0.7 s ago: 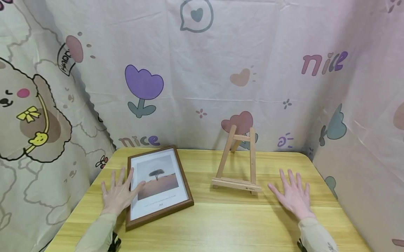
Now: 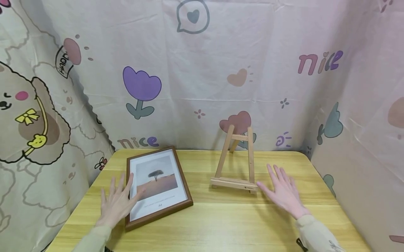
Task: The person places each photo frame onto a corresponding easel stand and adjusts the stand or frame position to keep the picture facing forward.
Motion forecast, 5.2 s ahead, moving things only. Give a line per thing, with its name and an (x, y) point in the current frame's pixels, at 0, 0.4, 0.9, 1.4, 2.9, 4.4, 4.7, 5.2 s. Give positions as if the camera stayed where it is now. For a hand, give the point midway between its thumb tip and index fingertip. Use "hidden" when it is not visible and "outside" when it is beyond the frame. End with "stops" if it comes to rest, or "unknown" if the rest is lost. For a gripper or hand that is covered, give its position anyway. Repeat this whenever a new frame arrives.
left hand: (132, 183) (131, 187) (127, 197) (126, 202) (127, 211) stops
right hand: (261, 175) (247, 178) (225, 183) (203, 187) (181, 196) (177, 200) (177, 198) (178, 197)

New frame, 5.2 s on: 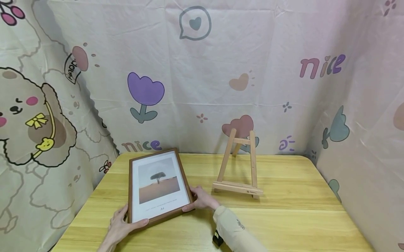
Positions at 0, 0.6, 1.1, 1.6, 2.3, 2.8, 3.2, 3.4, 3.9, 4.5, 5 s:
wooden photo frame with tree picture: (158, 185) (158, 183) (157, 181) (157, 177) (157, 171) (159, 167) (160, 166) (162, 164) (166, 162) (174, 160) (182, 157)
left hand: (130, 213) (131, 212) (131, 211) (131, 208) (130, 205) (133, 200) (134, 198) (136, 198) (140, 196) (146, 194) (154, 192)
right hand: (180, 200) (178, 200) (178, 199) (178, 195) (181, 190) (184, 187) (187, 186) (188, 186) (193, 185) (201, 184) (209, 184)

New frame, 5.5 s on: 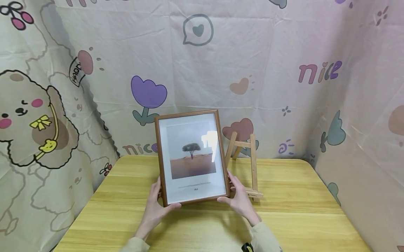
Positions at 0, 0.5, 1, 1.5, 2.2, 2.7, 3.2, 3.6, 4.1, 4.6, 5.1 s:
wooden photo frame with tree picture: (192, 158) (203, 156) (212, 155) (220, 153) (230, 151) (236, 150) (241, 149) stops
left hand: (165, 191) (176, 188) (185, 186) (193, 183) (201, 178) (206, 175) (210, 174) stops
right hand: (219, 186) (230, 186) (238, 186) (245, 186) (254, 185) (259, 184) stops

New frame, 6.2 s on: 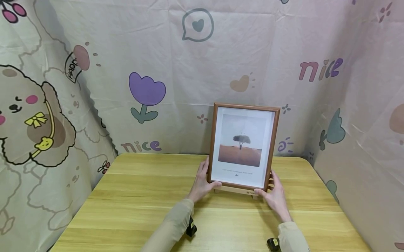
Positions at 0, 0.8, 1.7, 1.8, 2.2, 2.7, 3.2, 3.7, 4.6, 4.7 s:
wooden photo frame with tree picture: (242, 148) (242, 148) (242, 148) (241, 148) (241, 148) (239, 149) (238, 148) (236, 148) (232, 148) (232, 148)
small wooden easel stand: (237, 190) (237, 190) (236, 191) (236, 191) (236, 191) (235, 191) (233, 191) (231, 191) (228, 190) (227, 190)
left hand: (211, 170) (209, 174) (209, 174) (209, 174) (209, 173) (207, 173) (205, 174) (203, 174) (200, 174) (200, 174)
right hand: (261, 181) (261, 180) (261, 181) (261, 181) (261, 181) (259, 181) (257, 180) (256, 180) (252, 180) (252, 179)

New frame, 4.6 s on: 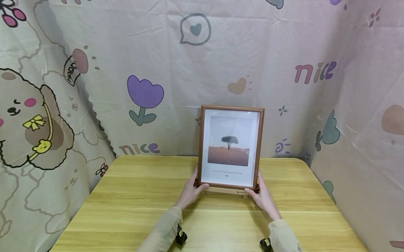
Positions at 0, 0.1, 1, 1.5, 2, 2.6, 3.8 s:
wooden photo frame with tree picture: (230, 149) (229, 149) (226, 148) (223, 148) (221, 148) (218, 148) (213, 148)
small wooden easel stand: (226, 191) (226, 191) (223, 190) (221, 190) (219, 190) (216, 190) (212, 190)
left hand: (198, 176) (198, 175) (195, 176) (192, 176) (191, 177) (188, 177) (183, 177)
right hand: (250, 180) (250, 180) (246, 179) (244, 179) (242, 178) (239, 178) (234, 177)

